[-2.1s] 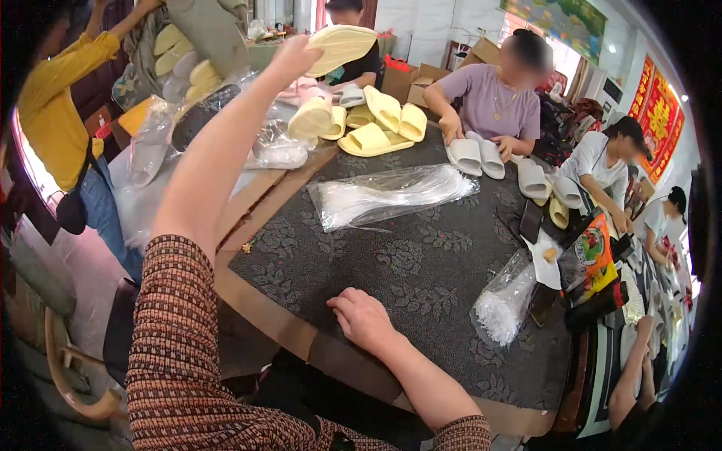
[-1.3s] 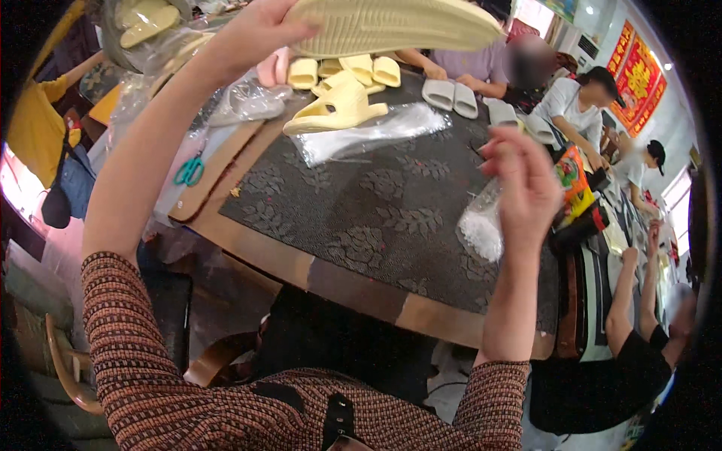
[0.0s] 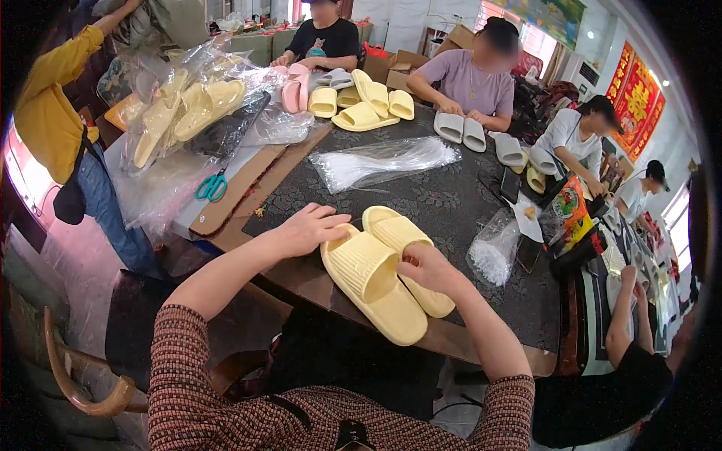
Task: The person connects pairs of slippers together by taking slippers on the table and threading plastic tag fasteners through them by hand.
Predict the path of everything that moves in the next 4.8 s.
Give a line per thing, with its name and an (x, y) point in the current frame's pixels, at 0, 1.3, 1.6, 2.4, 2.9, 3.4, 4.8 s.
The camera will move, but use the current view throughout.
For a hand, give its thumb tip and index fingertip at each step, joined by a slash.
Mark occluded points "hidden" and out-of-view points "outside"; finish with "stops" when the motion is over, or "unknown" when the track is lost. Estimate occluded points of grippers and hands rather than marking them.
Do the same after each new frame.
yellow slipper: (372, 284) (369, 273) (369, 268) (371, 266) (374, 272) (368, 270) (360, 268)
yellow slipper: (406, 254) (422, 258) stops
clear plastic tag fastener: hidden hidden (398, 171) (262, 118) (397, 245) stops
left hand: (329, 234)/(346, 230) (383, 188)/(375, 196) (391, 173)/(389, 181) (246, 97)/(248, 90) (379, 260)/(388, 243) (394, 256)/(401, 248) (395, 249)/(397, 244)
right hand: (398, 264)/(406, 263) (396, 253)/(403, 251) (400, 249)/(404, 248) (402, 249)/(408, 244) (406, 251)/(411, 244) (403, 254)/(405, 248) (409, 248)/(408, 243)

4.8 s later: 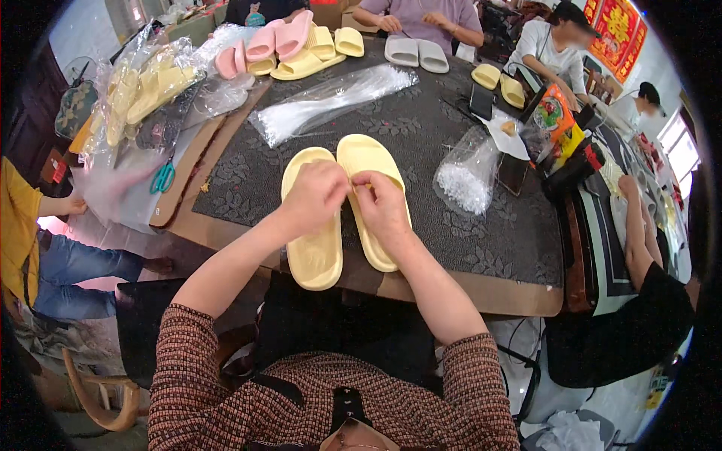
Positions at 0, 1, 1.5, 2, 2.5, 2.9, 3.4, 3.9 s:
yellow slipper: (312, 220) (318, 215) (320, 214) (322, 213) (322, 213) (329, 208) (323, 217) (327, 215)
yellow slipper: (373, 201) (378, 209) (377, 210) (377, 210) (377, 221) stops
clear plastic tag fastener: (350, 187) (350, 202) hidden hidden hidden hidden (360, 148) (365, 140)
left hand: (342, 192)/(343, 186) (343, 222)/(336, 215) (348, 224)/(343, 216) (356, 232)/(346, 224) (325, 222)/(325, 213) (334, 205)/(335, 180) (334, 203)/(336, 194) (340, 145)/(338, 140)
right hand: (359, 187)/(357, 182) (371, 158)/(372, 154) (372, 157)/(375, 156) (373, 157)/(377, 157) (374, 157)/(380, 158) (349, 153)/(331, 148) (381, 138)/(376, 139) (396, 135)/(389, 135)

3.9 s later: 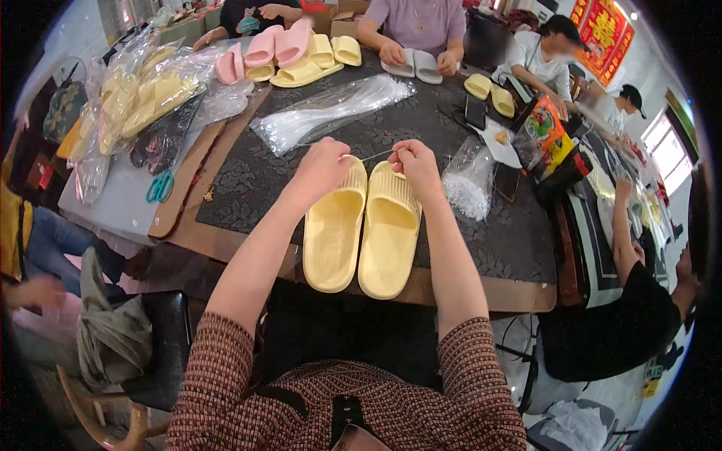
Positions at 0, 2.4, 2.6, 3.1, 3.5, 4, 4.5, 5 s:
yellow slipper: (335, 228) (334, 234) (332, 233) (336, 234) (333, 237) (333, 238) (338, 229) (482, 216)
yellow slipper: (389, 231) (388, 237) (385, 238) (387, 239) (386, 241) (384, 229) (390, 229) (524, 220)
clear plastic tag fastener: (373, 156) (381, 165) (381, 167) (381, 168) (383, 171) (368, 155) hidden hidden
left hand: (350, 160)/(347, 155) (376, 163)/(377, 161) (378, 168)/(378, 166) (377, 165)/(377, 162) (380, 172)/(381, 170) (355, 144)/(356, 145) (294, 150)/(293, 144) (297, 152)/(298, 146)
right hand: (401, 150)/(395, 151) (390, 165)/(389, 165) (389, 167)/(388, 166) (386, 173)/(387, 172) (388, 177)/(389, 177) (384, 201)/(380, 190) (352, 236)/(354, 215) (509, 222)/(510, 219)

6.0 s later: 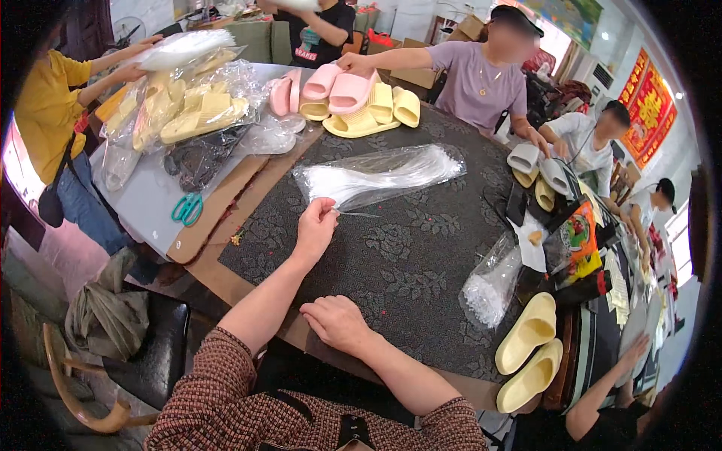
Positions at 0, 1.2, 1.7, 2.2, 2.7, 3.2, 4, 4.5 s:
pink slipper: (294, 92) (316, 84) (335, 201) (376, 264) (362, 319) (333, 300) (426, 324) (426, 324)
pink slipper: (280, 97) (302, 82) (372, 186) (355, 207) (318, 251) (258, 257) (369, 267) (366, 258)
left hand: (332, 210)/(333, 202) (300, 90)/(295, 87) (310, 222)/(306, 222) (356, 292)/(363, 278) (276, 228)/(281, 227) (249, 229)/(261, 223) (359, 203)/(350, 182) (388, 302)/(388, 260)
right hand: (307, 318)/(306, 312) (308, 320)/(306, 312) (320, 298)/(321, 277) (382, 297)/(372, 287) (393, 358)/(386, 336) (395, 368)/(392, 346) (511, 235)/(515, 222) (474, 305)/(484, 294)

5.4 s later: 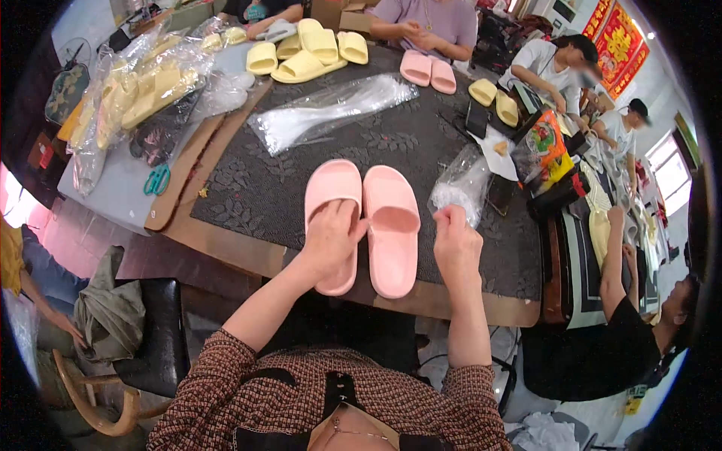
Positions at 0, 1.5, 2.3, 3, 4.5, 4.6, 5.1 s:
pink slipper: (391, 230) (391, 230) (391, 230) (396, 233) (394, 242) (394, 242) (384, 248)
clear plastic tag fastener: (444, 210) (377, 275) (351, 306) (375, 244) (341, 160) (352, 149) (388, 149)
left hand: (366, 225)/(354, 212) (297, 246)/(321, 245) (335, 275)/(324, 266) (380, 238)/(359, 203) (377, 234)/(361, 204) (374, 232)/(358, 207) (360, 235)/(352, 217)
right hand: (437, 217)/(445, 216) (400, 278)/(404, 268) (392, 290)/(391, 282) (406, 234)/(401, 219) (351, 170)/(348, 166) (357, 165)/(355, 160) (383, 160)/(382, 155)

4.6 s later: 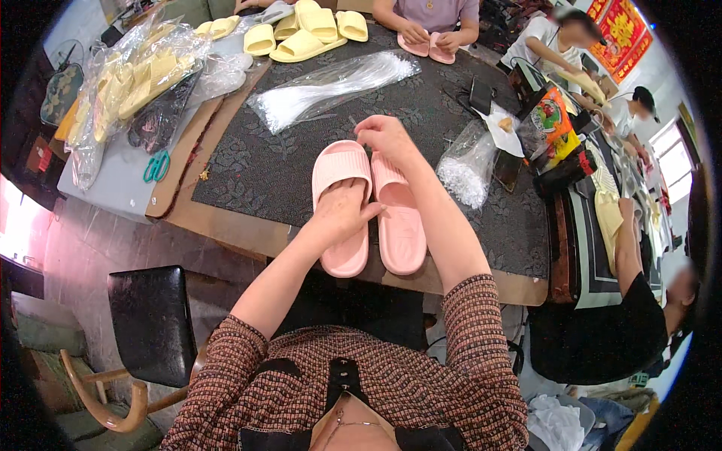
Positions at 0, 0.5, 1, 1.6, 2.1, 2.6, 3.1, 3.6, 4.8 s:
pink slipper: (399, 214) (390, 223) (391, 229) (391, 229) (390, 231) stops
pink slipper: (342, 206) (336, 203) (333, 224) (340, 223) stops
clear plastic tag fastener: (354, 123) (391, 121) (384, 147) (394, 147) (386, 148) (384, 153) stops
left hand: (379, 207)/(362, 181) (364, 210)/(356, 191) (377, 154)/(377, 141) (385, 150)/(389, 151) (379, 149)/(384, 149) (378, 149)/(383, 152) stops
right hand: (360, 139)/(357, 135) (386, 133)/(385, 128) (390, 150)/(387, 144) (403, 150)/(400, 146) (394, 156)/(393, 150) (388, 160)/(392, 160) (388, 162)/(390, 163) (389, 159)/(392, 159) (389, 160)/(389, 156)

